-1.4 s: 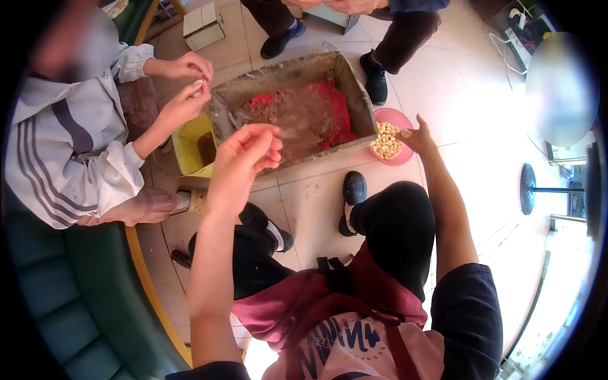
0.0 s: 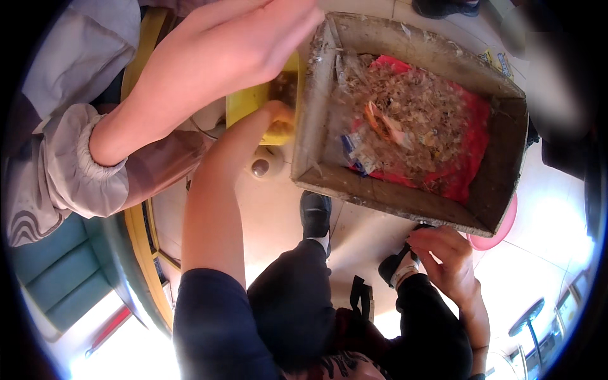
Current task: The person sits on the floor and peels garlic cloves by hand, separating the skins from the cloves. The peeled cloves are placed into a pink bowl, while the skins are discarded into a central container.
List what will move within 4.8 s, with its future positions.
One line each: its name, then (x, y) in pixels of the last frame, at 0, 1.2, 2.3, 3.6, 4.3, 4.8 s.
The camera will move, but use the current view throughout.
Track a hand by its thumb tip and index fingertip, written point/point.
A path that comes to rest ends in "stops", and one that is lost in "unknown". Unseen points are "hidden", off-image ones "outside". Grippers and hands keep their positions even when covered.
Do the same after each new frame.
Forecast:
handful of garlic cloves: hidden (257, 103) hidden (430, 241) (431, 291) hidden
single garlic clove: hidden hidden hidden (460, 235) (498, 265) (491, 246)
left hand: (291, 128)/(290, 128) (228, 74)/(257, 64) (285, 101)/(288, 94) (485, 204)/(488, 190) (496, 286)/(496, 261) (501, 238)/(474, 236)
right hand: (419, 252)/(415, 244) (399, 252)/(397, 249) (403, 251)/(402, 246) (452, 270)/(459, 244) (495, 279)/(503, 245) (497, 267)/(503, 252)

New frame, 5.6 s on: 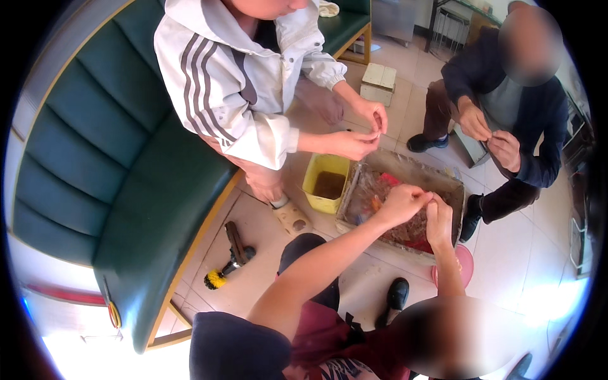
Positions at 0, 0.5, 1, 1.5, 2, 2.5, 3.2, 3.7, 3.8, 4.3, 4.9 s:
single garlic clove: (430, 196) (421, 187) (417, 182) (420, 184) (426, 188) (425, 188) (420, 181) (424, 187) stops
left hand: (430, 196)/(426, 200) (418, 183)/(414, 193) (413, 178)/(415, 184) (418, 183)/(420, 186) (421, 185)/(420, 189) (420, 184)/(421, 185) (413, 175)/(416, 182) (421, 180)/(417, 188) (421, 180)/(418, 188) (420, 177)/(423, 184) (422, 179)/(423, 182)
right hand: (432, 200)/(427, 198) (422, 193)/(424, 195) (426, 194)/(430, 186) (433, 191)/(437, 189) (431, 192)/(434, 188) (432, 191)/(433, 190) (443, 186)/(447, 182) (431, 196)/(434, 195) (430, 197)/(433, 196) (434, 189)/(438, 186) (431, 194)/(434, 191)

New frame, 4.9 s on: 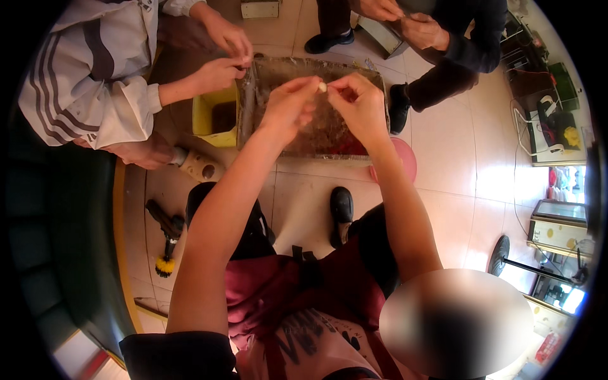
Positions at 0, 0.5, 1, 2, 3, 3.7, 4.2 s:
handful of garlic cloves: hidden hidden hidden (294, 92) (264, 102) (279, 106) (291, 110)
single garlic clove: (323, 86) (328, 85) (327, 88) hidden hidden (316, 92) (307, 94)
left hand: (313, 78)/(318, 82) (326, 81)/(327, 80) (322, 84)/(327, 83) (287, 65)/(302, 81) (264, 85)/(279, 89) (298, 89)/(302, 92) (300, 89)/(307, 98)
right hand: (330, 93)/(334, 88) (350, 80)/(352, 76) (338, 90)/(342, 83) (362, 71)/(359, 73) (350, 103)/(350, 106) (321, 97)/(317, 88) (322, 105)/(317, 91)

